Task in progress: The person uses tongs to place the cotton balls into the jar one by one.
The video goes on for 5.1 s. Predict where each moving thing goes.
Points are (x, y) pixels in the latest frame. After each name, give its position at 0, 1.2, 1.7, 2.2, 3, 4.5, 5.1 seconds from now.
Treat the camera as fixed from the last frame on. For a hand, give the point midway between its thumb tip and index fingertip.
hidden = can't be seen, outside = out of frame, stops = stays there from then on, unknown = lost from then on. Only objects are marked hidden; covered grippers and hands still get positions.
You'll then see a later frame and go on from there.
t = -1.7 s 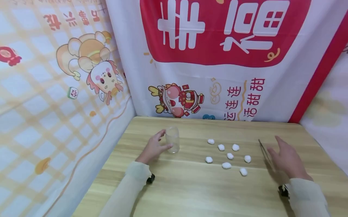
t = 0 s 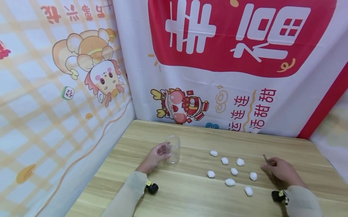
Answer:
metal tweezers: (269, 165) (275, 169) (273, 161) (273, 160) (273, 155) (265, 161) (265, 162)
right hand: (262, 163) (268, 162) (267, 155) (268, 153) (268, 153) (259, 158) (260, 159)

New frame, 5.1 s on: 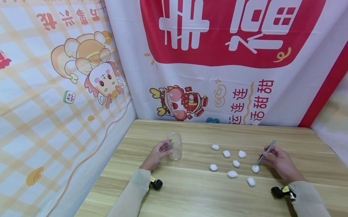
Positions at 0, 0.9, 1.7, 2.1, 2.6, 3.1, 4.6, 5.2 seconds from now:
metal tweezers: (266, 153) (268, 151) (267, 148) (265, 146) (259, 140) (252, 134) (235, 124) (228, 122)
white cotton ball: (255, 169) (257, 168) (256, 164) (253, 161) (248, 155) (242, 149) (224, 140) (218, 137)
right hand: (260, 150) (263, 149) (263, 146) (261, 143) (255, 137) (248, 131) (230, 121) (224, 119)

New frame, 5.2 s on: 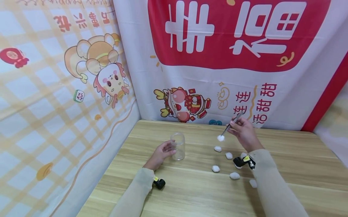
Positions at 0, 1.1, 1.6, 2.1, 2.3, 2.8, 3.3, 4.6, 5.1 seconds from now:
metal tweezers: (232, 124) (220, 121) (214, 120) (208, 119) (206, 120) (201, 122) (196, 123) (192, 128) (192, 128)
white cotton ball: (221, 138) (208, 135) (203, 134) (197, 133) (196, 133) (191, 134) (185, 135) (180, 146) (182, 154)
right hand: (228, 120) (216, 117) (210, 117) (205, 116) (203, 117) (199, 118) (194, 119) (191, 123) (192, 123)

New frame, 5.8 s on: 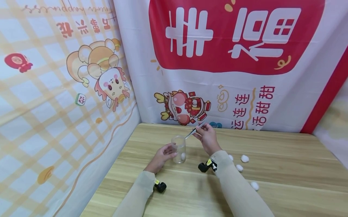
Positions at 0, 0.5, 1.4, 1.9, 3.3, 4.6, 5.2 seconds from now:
metal tweezers: (195, 130) (199, 131) (208, 131) (213, 132) (226, 136) (228, 140) (230, 140)
right hand: (195, 125) (199, 126) (207, 126) (212, 127) (224, 131) (226, 135) (225, 137)

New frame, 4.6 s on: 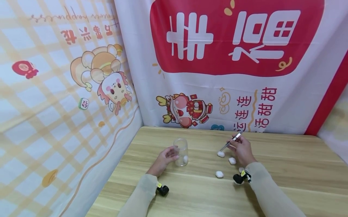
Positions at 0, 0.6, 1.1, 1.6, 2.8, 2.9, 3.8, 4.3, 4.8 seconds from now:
metal tweezers: (230, 142) (232, 142) (230, 145) (230, 145) (229, 141) (228, 140) (224, 130) (220, 127) (216, 126)
white cotton ball: (221, 154) (221, 154) (221, 155) (221, 154) (220, 149) (219, 148) (212, 139) (208, 137) (205, 135)
right hand: (228, 138) (228, 139) (226, 140) (228, 141) (227, 136) (227, 136) (221, 127) (217, 124) (213, 123)

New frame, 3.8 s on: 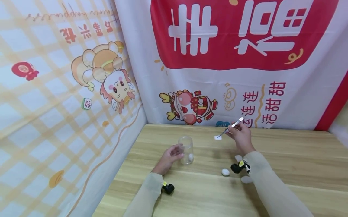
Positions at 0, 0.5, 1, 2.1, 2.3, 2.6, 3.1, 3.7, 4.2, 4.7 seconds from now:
metal tweezers: (230, 128) (226, 124) (221, 124) (218, 122) (217, 122) (215, 122) (214, 122) (210, 123) (209, 125) (208, 125)
white cotton ball: (217, 137) (213, 135) (210, 133) (206, 132) (204, 132) (203, 132) (201, 132) (197, 134) (195, 135) (194, 136)
right hand: (226, 125) (222, 122) (219, 120) (215, 119) (214, 119) (212, 118) (210, 119) (207, 120) (205, 121) (204, 123)

